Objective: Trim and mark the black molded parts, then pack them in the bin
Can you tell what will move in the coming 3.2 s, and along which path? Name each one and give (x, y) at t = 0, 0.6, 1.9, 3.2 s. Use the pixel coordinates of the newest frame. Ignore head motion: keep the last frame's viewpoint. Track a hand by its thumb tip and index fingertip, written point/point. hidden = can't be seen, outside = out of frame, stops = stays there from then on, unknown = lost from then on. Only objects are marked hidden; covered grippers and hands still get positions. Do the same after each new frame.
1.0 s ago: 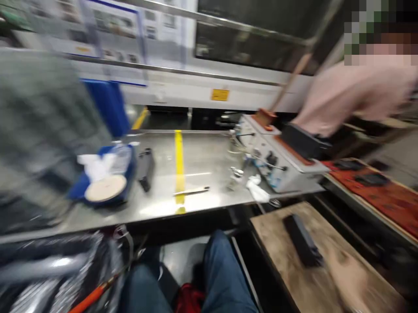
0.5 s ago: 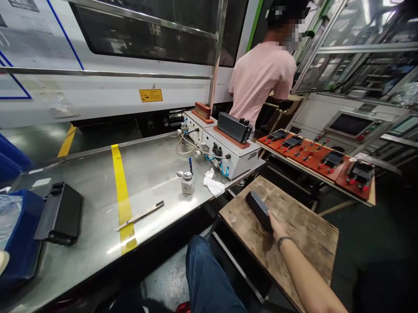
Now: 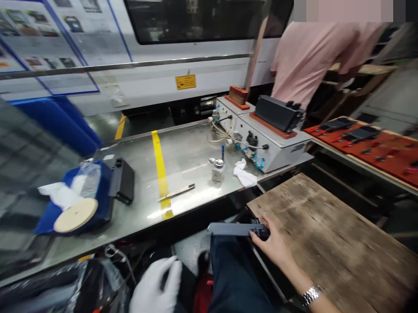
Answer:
black molded plastic housing: (238, 230) (158, 312) outside outside
slim metal trimming knife: (177, 193) (181, 195) (196, 241) (168, 271)
left hand: (193, 270)/(189, 260) (150, 311)/(152, 296) outside/(118, 303) outside/(153, 304)
right hand: (253, 230)/(261, 216) (176, 203)/(178, 201) (184, 264)/(179, 260) outside

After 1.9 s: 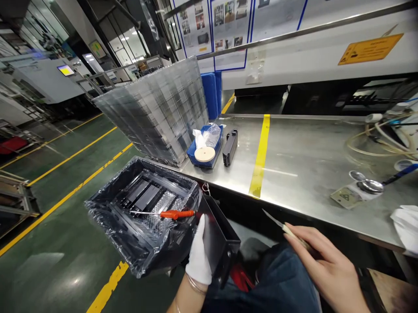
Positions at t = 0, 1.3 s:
black molded plastic housing: (219, 239) (232, 254)
slim metal trimming knife: (289, 232) (256, 229)
left hand: (208, 219)/(219, 214) (222, 231)/(245, 237)
right hand: (286, 239)/(282, 231) (242, 229)/(250, 242)

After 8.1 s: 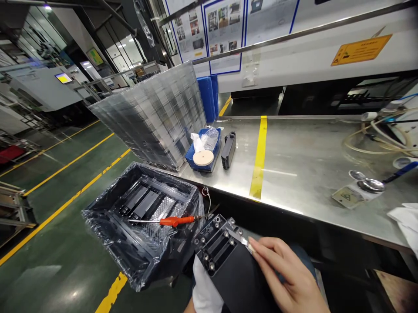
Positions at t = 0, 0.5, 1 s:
left hand: (213, 271)/(196, 252) (202, 262)/(199, 254) (244, 275)/(227, 225)

